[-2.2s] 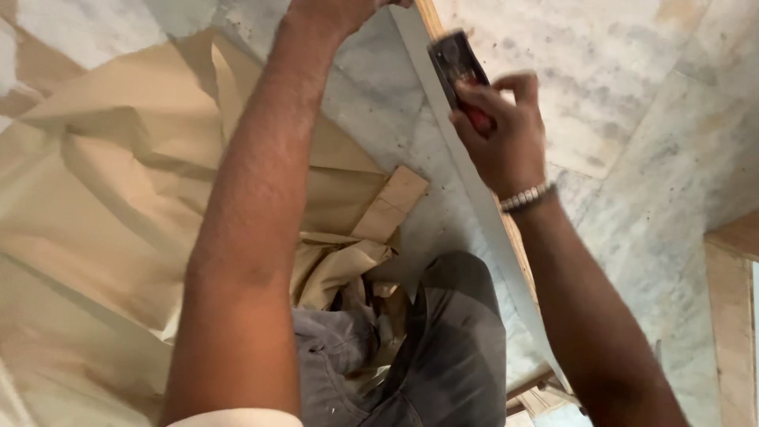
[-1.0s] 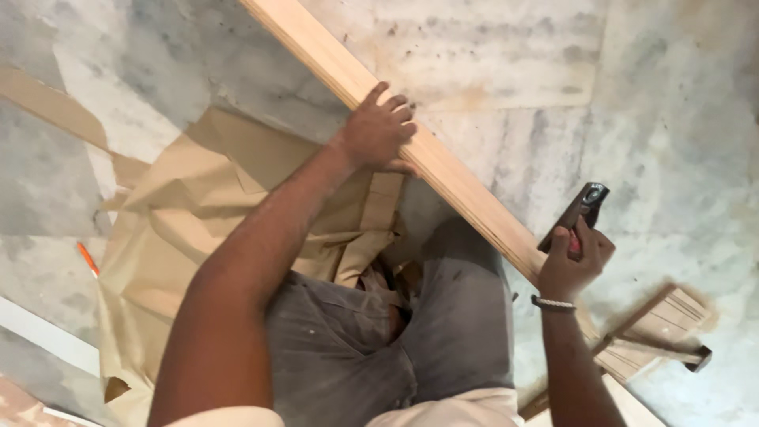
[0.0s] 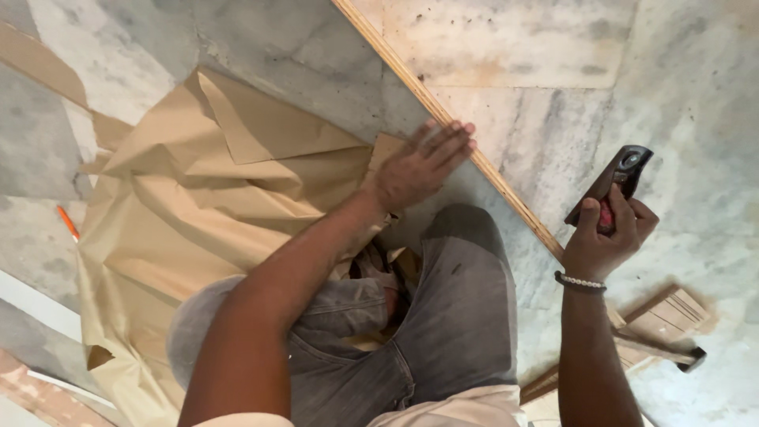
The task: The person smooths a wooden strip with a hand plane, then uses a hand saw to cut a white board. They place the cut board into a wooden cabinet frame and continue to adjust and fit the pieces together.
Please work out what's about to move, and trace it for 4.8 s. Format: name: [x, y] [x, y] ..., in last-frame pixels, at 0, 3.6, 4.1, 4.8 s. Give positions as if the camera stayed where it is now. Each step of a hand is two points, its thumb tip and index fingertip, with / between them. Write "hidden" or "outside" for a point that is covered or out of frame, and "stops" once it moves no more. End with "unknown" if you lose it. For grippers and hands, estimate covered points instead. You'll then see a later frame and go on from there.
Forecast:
black hand plane with red handle: [612, 189] [436, 44] [550, 176] [470, 119]
white laminated plywood board: [468, 148] hidden hidden [487, 150]
right hand: [590, 200]/[611, 187] [458, 90]/[454, 61] [538, 190]/[533, 163] [463, 148]/[469, 119]

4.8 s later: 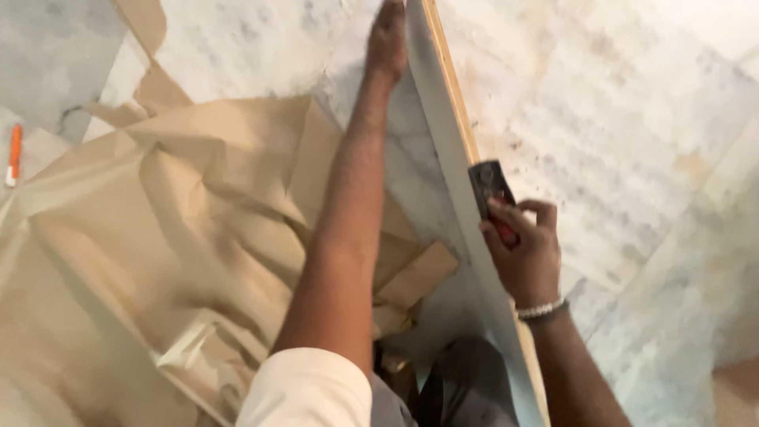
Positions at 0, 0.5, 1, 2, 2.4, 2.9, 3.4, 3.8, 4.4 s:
black hand plane with red handle: [496, 204] [504, 190] [517, 240] [493, 218] outside [465, 186] outside [508, 192] [522, 241]
white laminated plywood board: [474, 219] [472, 176] [479, 171] [457, 157] [459, 177] [447, 167] [463, 191] [454, 191] [471, 208]
right hand: [483, 225]/[495, 203] [493, 214]/[504, 189] [504, 266]/[513, 244] [476, 228]/[484, 200] outside [451, 198]/[457, 174] outside [508, 195]/[509, 190] [520, 248]/[526, 236]

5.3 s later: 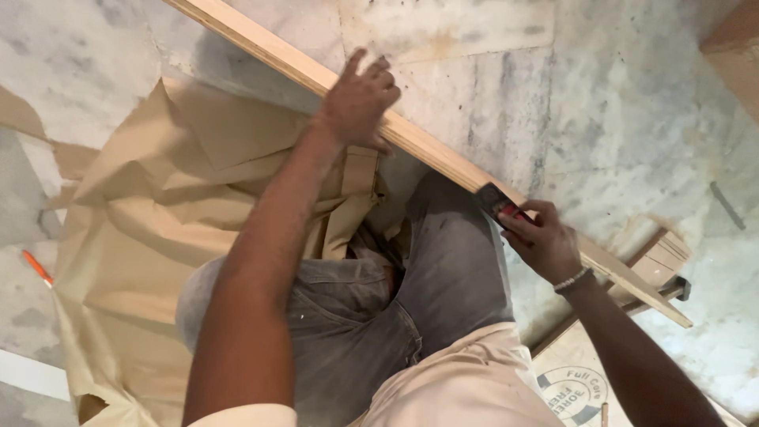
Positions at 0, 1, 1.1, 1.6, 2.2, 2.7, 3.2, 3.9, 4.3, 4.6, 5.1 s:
black hand plane with red handle: [504, 211] [449, 182] [451, 165] [526, 164] outside hidden hidden hidden hidden hidden hidden
white laminated plywood board: [433, 152] [428, 155] [437, 161] [443, 176] [527, 230] hidden hidden hidden hidden hidden hidden
left hand: [390, 151]/[390, 89] [384, 151]/[385, 91] [387, 150]/[390, 84] [449, 206]/[454, 172] [509, 229]/[509, 221] outside unknown
right hand: [504, 234]/[503, 217] [463, 210]/[457, 193] [461, 200]/[457, 180] [523, 171]/[527, 160] outside unknown

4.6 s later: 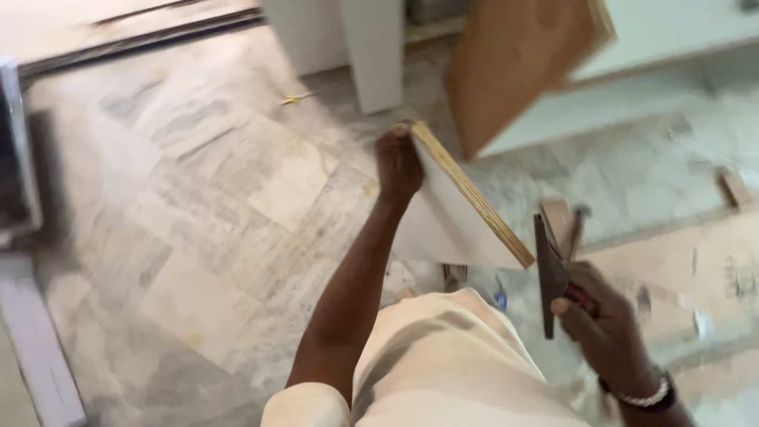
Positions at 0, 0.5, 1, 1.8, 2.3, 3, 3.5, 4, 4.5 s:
black hand plane with red handle: [554, 275] [521, 286] [450, 245] [470, 362] [470, 251] [435, 164] [411, 106] [348, 172] [334, 178]
white laminated plywood board: [451, 213] [441, 215] [428, 236] [443, 284] [461, 209] [456, 109] [458, 65] [441, 79] [443, 84]
left hand: [402, 122]/[416, 137] [400, 122]/[416, 150] [417, 134]/[424, 150] [452, 203]/[453, 215] [511, 124]/[507, 142] [533, 67]/[516, 97] [519, 51]/[540, 69] [526, 55]/[538, 67] [538, 52]/[545, 65]
right hand: [552, 295]/[547, 267] [526, 328]/[528, 294] [457, 284]/[455, 253] [483, 377]/[475, 346] [482, 258]/[462, 236] [451, 163]/[455, 164] [412, 104]/[424, 111] [347, 175]/[361, 175] [333, 180]/[343, 178]

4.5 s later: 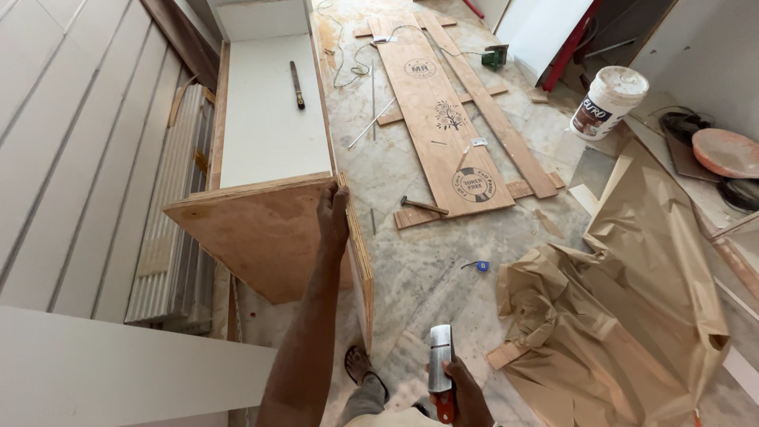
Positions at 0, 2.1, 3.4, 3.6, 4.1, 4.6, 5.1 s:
black hand plane with red handle: [441, 363] [455, 359] [425, 331] [450, 329] [374, 233] [351, 144] [349, 136]
white laminated plywood board: [358, 261] [394, 244] [343, 203] [340, 194] [342, 198] [342, 209] [346, 203]
left hand: [343, 190]/[348, 186] [400, 202]/[378, 188] [381, 226]/[354, 197] [381, 222]/[355, 196] [374, 225]/[348, 199] [375, 230]/[354, 204] [378, 233]/[358, 205]
right hand: [448, 360]/[436, 356] [459, 358]/[451, 352] [434, 325]/[421, 321] [461, 327]/[444, 322] [373, 246]/[377, 228] [346, 144]/[356, 139] [341, 126]/[350, 124]

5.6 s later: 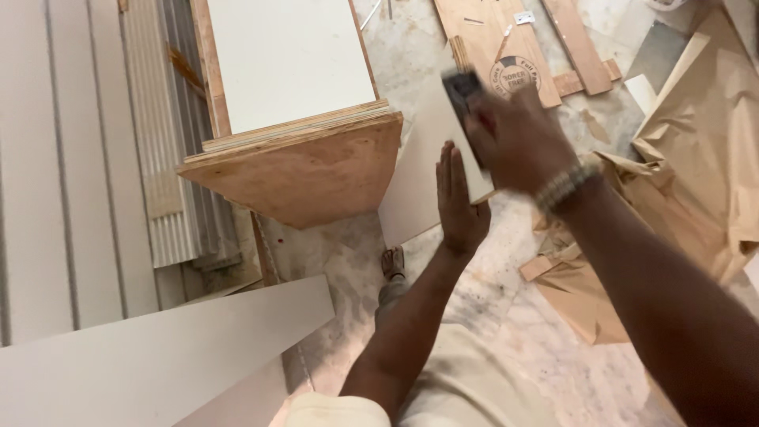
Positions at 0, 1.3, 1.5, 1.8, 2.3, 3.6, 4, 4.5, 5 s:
black hand plane with red handle: [472, 116] [518, 222] [484, 128] [506, 208] [502, 167] [506, 168] [475, 42] [489, 67] [542, 168]
white laminated plywood board: [427, 154] [442, 154] [442, 154] [443, 153] [443, 156] [443, 162] [452, 157] [454, 156] [464, 168]
left hand: [481, 182]/[454, 151] [486, 196]/[458, 161] [488, 198]/[463, 163] [491, 196]/[462, 162] [489, 197]/[463, 162] [489, 203]/[464, 169] [492, 203]/[467, 168] [494, 204]/[471, 171] [519, 226]/[489, 177]
right hand: [475, 123]/[480, 119] [512, 222]/[512, 202] [487, 134]/[492, 132] [506, 213]/[506, 192] [503, 178]/[508, 168] [503, 181]/[507, 161] [475, 59]/[479, 49] [490, 69]/[497, 74] [574, 151]/[524, 156]

